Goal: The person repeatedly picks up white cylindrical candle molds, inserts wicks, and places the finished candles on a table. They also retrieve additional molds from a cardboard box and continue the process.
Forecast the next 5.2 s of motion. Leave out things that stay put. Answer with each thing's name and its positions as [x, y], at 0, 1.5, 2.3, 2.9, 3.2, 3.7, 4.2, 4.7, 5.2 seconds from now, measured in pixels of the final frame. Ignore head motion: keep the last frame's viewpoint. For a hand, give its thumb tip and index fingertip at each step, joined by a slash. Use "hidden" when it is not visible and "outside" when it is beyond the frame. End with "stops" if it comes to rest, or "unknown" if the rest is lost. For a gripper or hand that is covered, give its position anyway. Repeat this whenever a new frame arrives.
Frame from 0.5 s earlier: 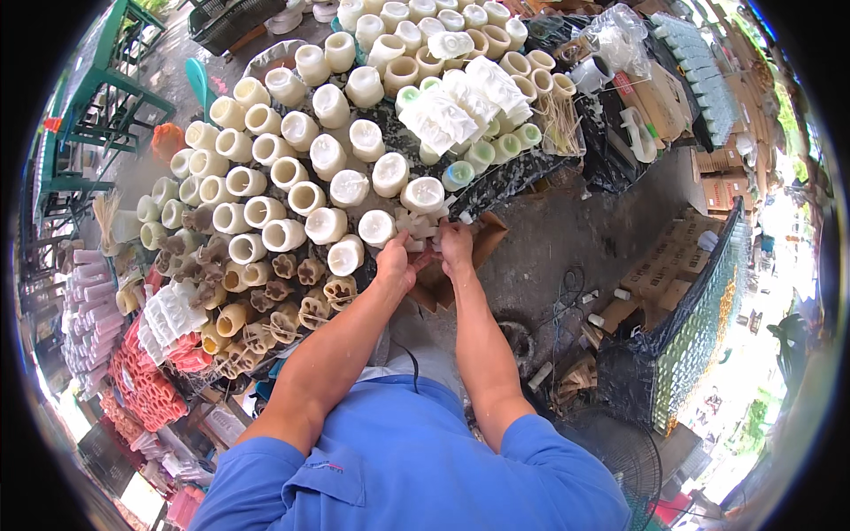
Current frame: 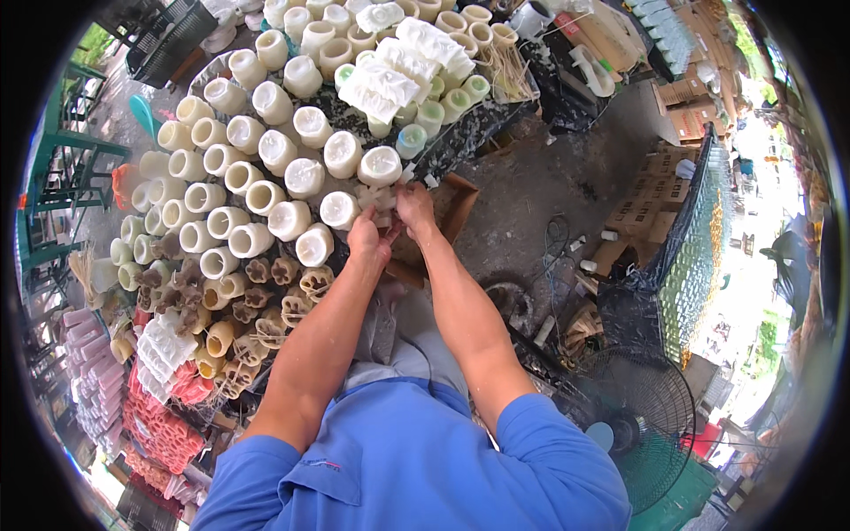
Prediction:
small white wax block: hidden [416, 213] [409, 217] [432, 164] [436, 181] [399, 243] [334, 285] [310, 239] [297, 225]
small white wax block: hidden [390, 228] [371, 236] [379, 245] [365, 235] hidden hidden hidden hidden
left hand: [370, 206]/[375, 203] [375, 220]/[379, 216] [370, 230]/[359, 230] [386, 241]/[375, 236] [374, 228]/[361, 228] [397, 246]/[391, 244] [335, 302]/[331, 290] [259, 259]/[257, 264] [258, 238]/[261, 241]
right hand: [398, 182]/[406, 190] [415, 190]/[412, 190] [402, 199]/[401, 201] [425, 167]/[427, 163] [440, 165]/[437, 164] [396, 243]/[391, 238] [334, 288]/[326, 280] [310, 246]/[307, 234] [300, 232]/[299, 220]

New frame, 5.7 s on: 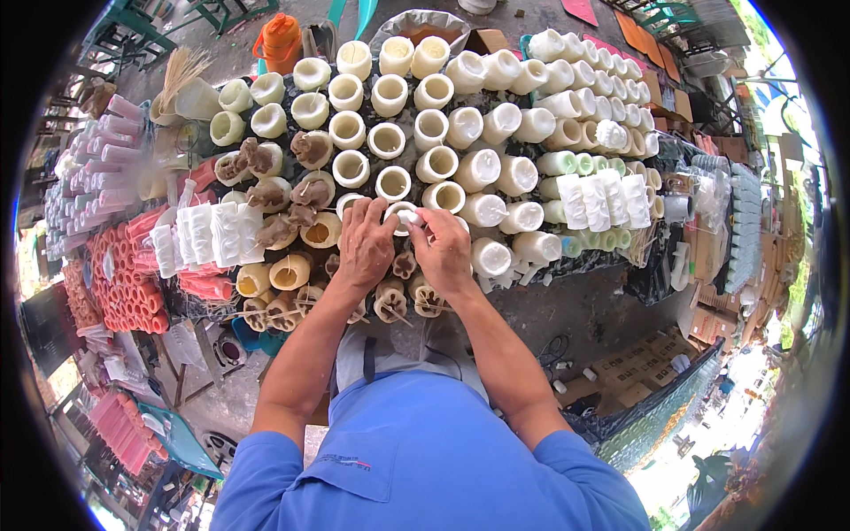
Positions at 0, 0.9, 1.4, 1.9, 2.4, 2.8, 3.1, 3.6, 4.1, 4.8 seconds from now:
small white wax block: hidden [486, 287] [412, 233] hidden hidden hidden hidden hidden hidden hidden
small white wax block: hidden hidden hidden hidden [522, 268] [532, 260] [502, 332] [446, 350] [400, 342] [433, 233]
left hand: [389, 230]/[393, 220] [385, 220]/[396, 209] [388, 216]/[395, 209] [390, 216]/[397, 210] [374, 337]/[366, 333] [439, 364]/[431, 357] [500, 337]/[492, 321] [439, 352]/[438, 346] [326, 383]/[322, 386] [377, 443]/[383, 451]
right hand: [413, 226]/[420, 210] [479, 287]/[490, 286] [417, 244]/[423, 233] [450, 267]/[454, 254] [507, 290]/[523, 276] [527, 267]/[525, 266] [505, 333]/[496, 328] [438, 356]/[436, 353] [400, 342]/[401, 329] [435, 232]/[440, 224]

